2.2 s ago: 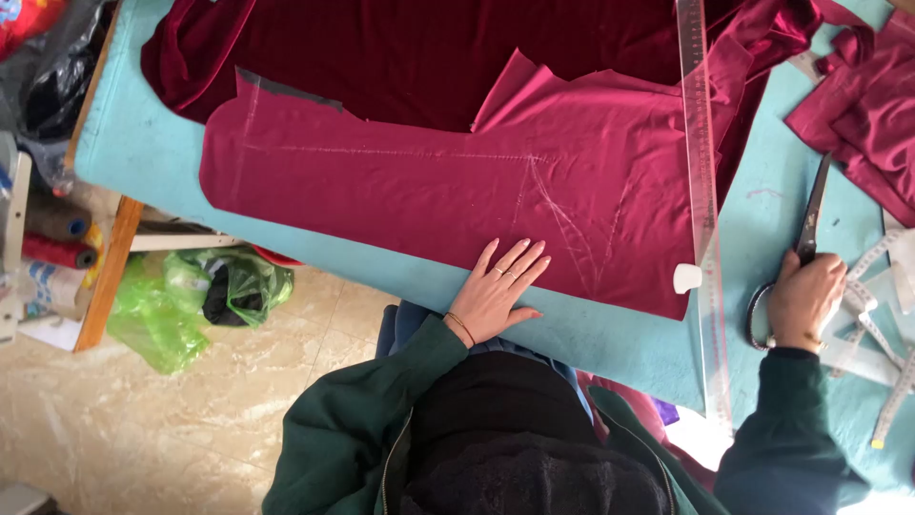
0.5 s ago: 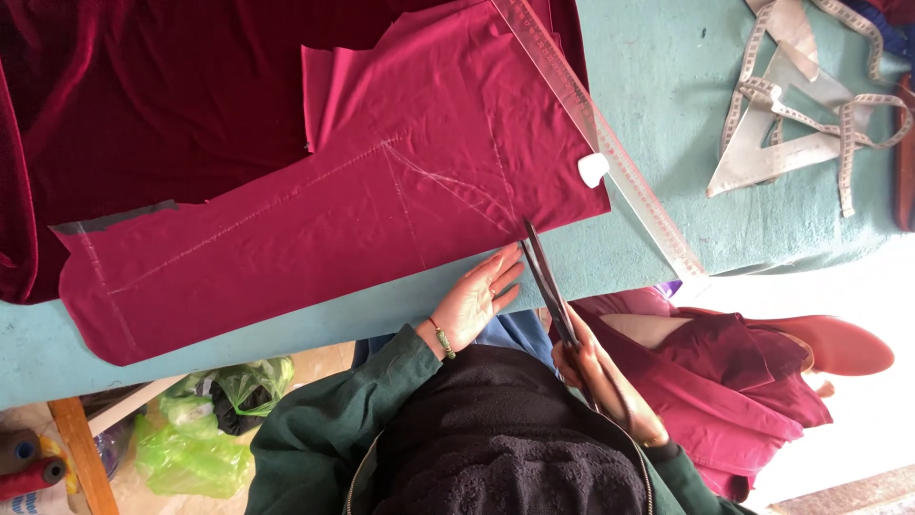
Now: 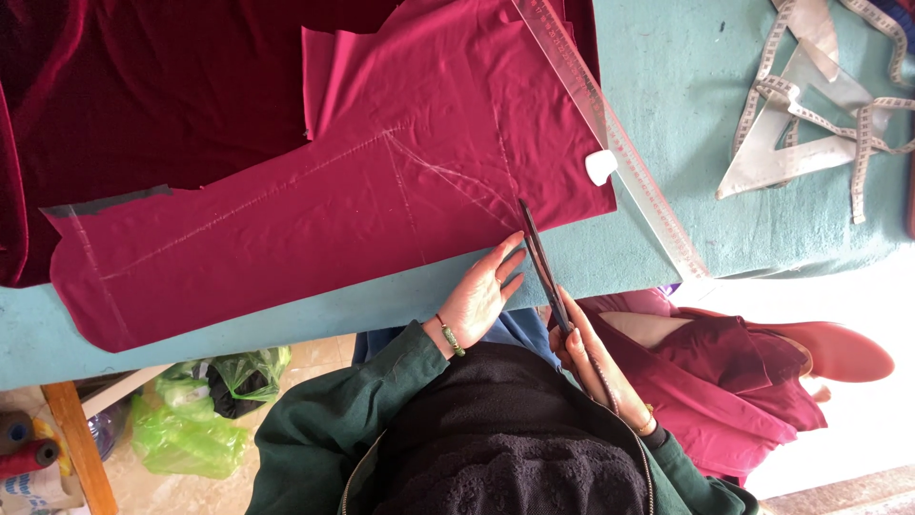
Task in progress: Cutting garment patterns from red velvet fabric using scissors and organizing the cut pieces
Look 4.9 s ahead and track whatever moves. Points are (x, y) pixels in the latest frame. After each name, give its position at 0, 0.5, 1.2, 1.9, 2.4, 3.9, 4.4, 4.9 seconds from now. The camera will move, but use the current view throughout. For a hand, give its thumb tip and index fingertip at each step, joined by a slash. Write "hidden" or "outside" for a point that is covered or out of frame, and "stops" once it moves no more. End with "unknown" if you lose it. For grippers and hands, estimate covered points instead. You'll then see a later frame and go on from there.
large black tailor's scissors: (555, 298) (555, 296) (564, 281) (573, 258) (573, 238) (538, 198) (524, 195) (491, 202)
right hand: (571, 335)/(555, 290) (574, 330)/(553, 289) (578, 317)/(560, 273) (596, 287)/(574, 251) (592, 254)/(567, 223) (535, 209)/(508, 183) (518, 204)/(498, 183) (485, 211)/(465, 184)

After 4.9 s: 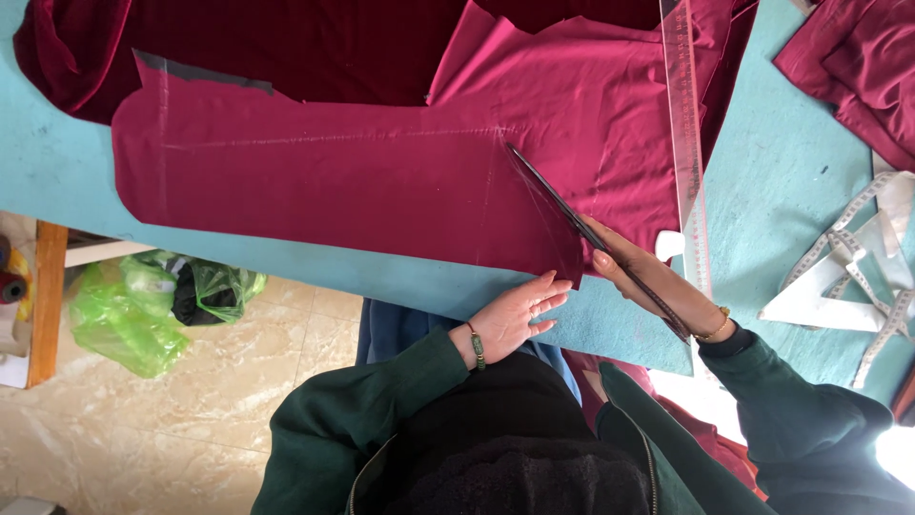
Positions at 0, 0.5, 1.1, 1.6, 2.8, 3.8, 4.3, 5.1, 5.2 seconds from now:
large black tailor's scissors: (595, 239) (574, 234) (561, 228) (549, 219) (547, 214) (601, 94) (592, 93) (561, 90) (553, 89)
left hand: (552, 275)/(566, 275) (536, 269)/(557, 284) (522, 267)/(542, 287) (515, 264)/(534, 286) (516, 246)/(521, 218) (567, 228)/(555, 160) stops
right hand: (592, 246)/(571, 210) (581, 245)/(559, 212) (564, 241)/(548, 211) (551, 233)/(536, 207) (552, 228)/(531, 208) (632, 112)/(586, 104) (618, 106)/(577, 101) (568, 111)/(590, 109) (556, 110)/(574, 115)

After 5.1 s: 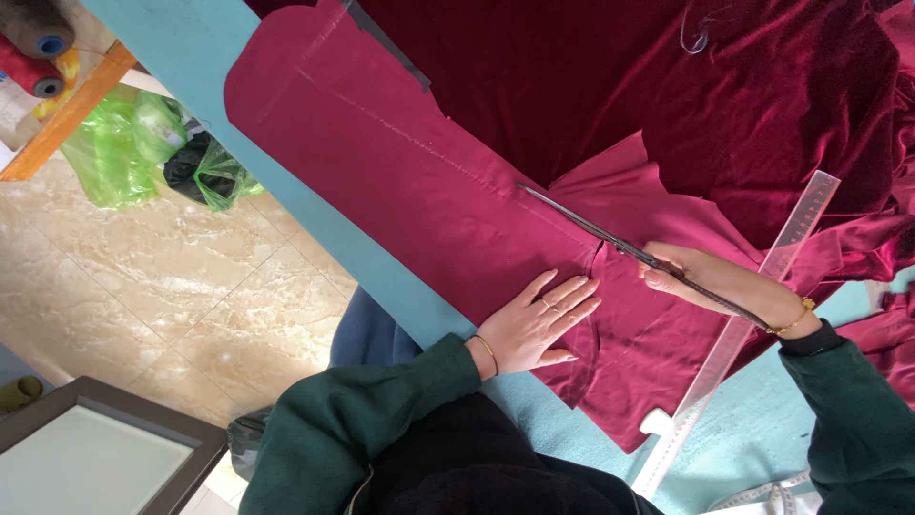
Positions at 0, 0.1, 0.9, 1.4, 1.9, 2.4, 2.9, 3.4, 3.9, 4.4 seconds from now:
large black tailor's scissors: (643, 256) (639, 254) (575, 218) (548, 197) (520, 183) (488, 165) (469, 151) (440, 136) (426, 137) (383, 134)
left hand: (572, 357)/(600, 299) (571, 357)/(600, 299) (568, 356)/(597, 298) (569, 356)/(594, 298) (571, 350)/(597, 325) (503, 304)/(518, 278) (433, 264)/(447, 235) (389, 227)/(394, 194) (328, 164)/(311, 119) (316, 155)/(297, 114)
right hand: (638, 278)/(655, 287) (631, 274)/(641, 284) (583, 241)/(585, 236) (541, 219)/(567, 226) (505, 198)/(527, 210) (473, 177)/(501, 197) (453, 164)/(483, 182) (421, 149)/(454, 170) (406, 146)/(436, 169) (366, 142)/(396, 174)

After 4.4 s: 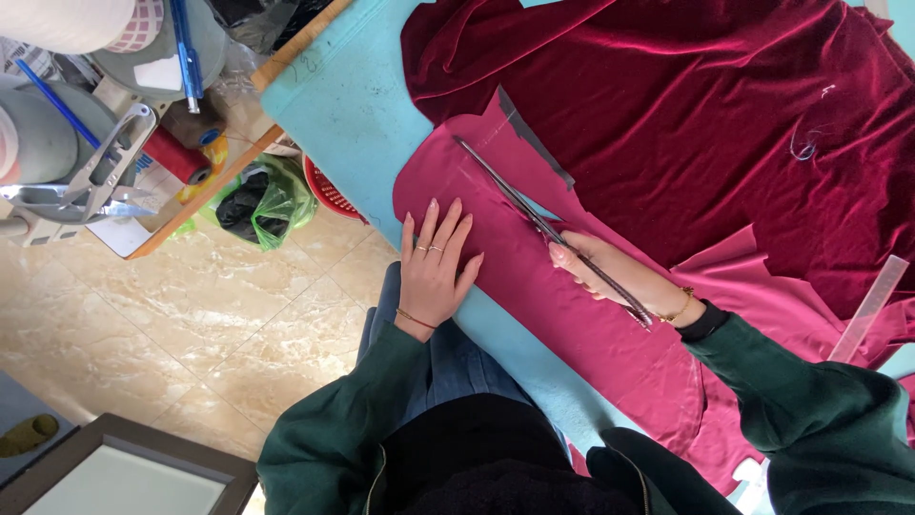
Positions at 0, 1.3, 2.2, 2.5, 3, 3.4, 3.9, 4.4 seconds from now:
large black tailor's scissors: (553, 236) (579, 335) (396, 401) (338, 352) (324, 292) (330, 283) (335, 280) (347, 263)
large red velvet fabric: (672, 207) (672, 207) (672, 207) (672, 207) (611, 249) (600, 258) (594, 257) (590, 255)
left hand: (485, 251)/(473, 216) (468, 220)/(465, 160) (367, 201)/(386, 186) (377, 197)/(382, 184) (398, 210)/(387, 214) (394, 207)/(383, 214) stops
right hand: (545, 247)/(557, 268) (578, 363)/(566, 367) (404, 437)/(383, 383) (343, 378)/(302, 357) (309, 310)/(311, 278) (317, 302)/(303, 277) (326, 295)/(310, 273) (338, 279)/(320, 260)

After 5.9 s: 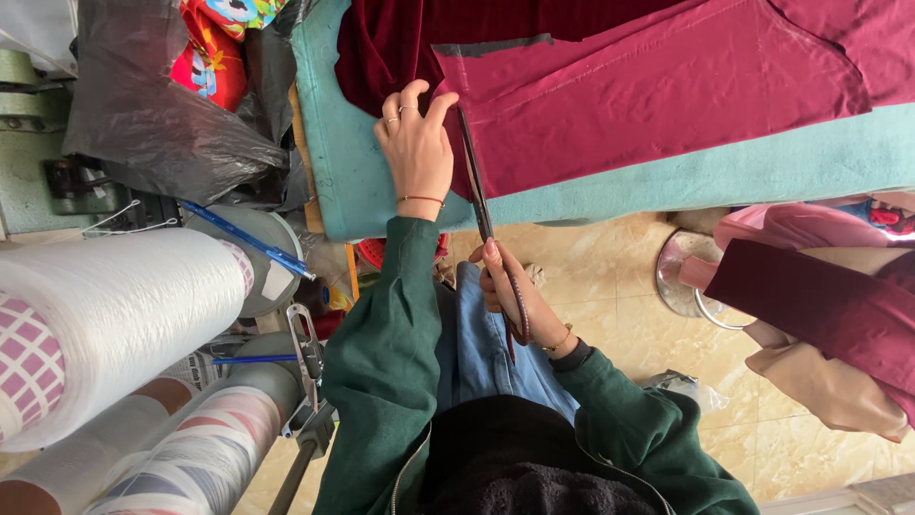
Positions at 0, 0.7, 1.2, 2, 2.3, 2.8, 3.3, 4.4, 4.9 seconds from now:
large black tailor's scissors: (486, 229) (488, 232) (517, 290) (754, 296) (816, 257) outside outside outside outside
large red velvet fabric: (615, 60) (616, 62) (616, 57) outside outside outside outside outside outside
left hand: (431, 126)/(452, 97) (436, 120)/(449, 91) (418, 117)/(423, 98) (514, 200)/(457, 182) (595, 150)/(555, 113) (702, 67)/(697, 6) (730, 15)/outside outside (756, 103)/(763, 81)
right hand: (489, 243)/(475, 268) (489, 245)/(480, 271) (522, 320)/(542, 322) (765, 322)/(730, 311) (820, 280)/(785, 267) outside outside outside outside

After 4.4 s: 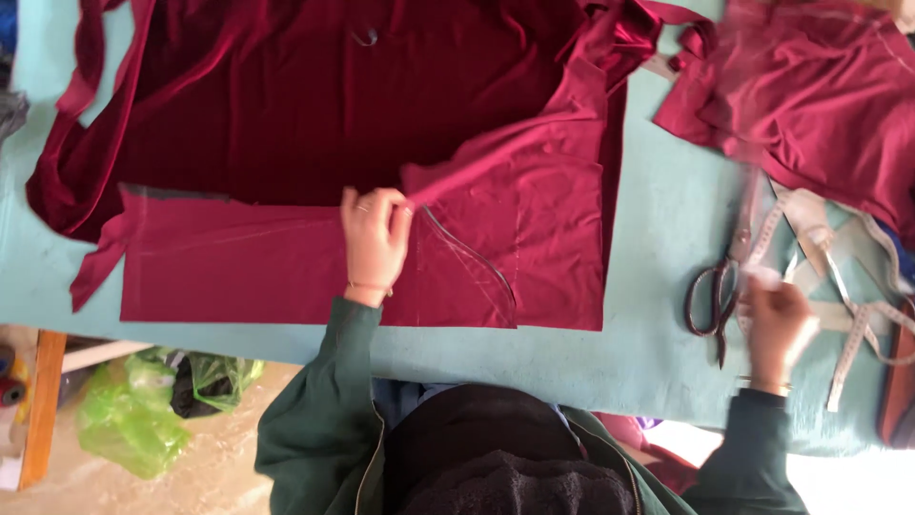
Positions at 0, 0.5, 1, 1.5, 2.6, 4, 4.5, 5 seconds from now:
large black tailor's scissors: (731, 265) (731, 265) (731, 265) (731, 265) (731, 265) (450, 374) (459, 337) (691, 332)
large red velvet fabric: (365, 129) (371, 145) (340, 147) (388, 117) (388, 94) (376, 105) (376, 104) (396, 97)
long clear plastic ruler: (746, 186) (774, 200) (675, 278) stops
white tailor's chalk: (762, 278) (751, 273) (738, 267) (738, 267) (738, 267) (738, 267) (738, 267) hidden
left hand: (405, 207)/(404, 209) (373, 299)/(368, 284) (175, 346)/(160, 323) (218, 312)/(207, 278) (414, 215)/(424, 192) (412, 240)/(417, 250) (381, 238)/(393, 249) outside
right hand: (749, 274)/(750, 293) (702, 247)/(738, 236) (264, 344)/(231, 289) (611, 273)/(609, 260) (711, 351)/(731, 346) (468, 420)/(443, 391) (477, 360)/(454, 346) (658, 331)/(705, 330)

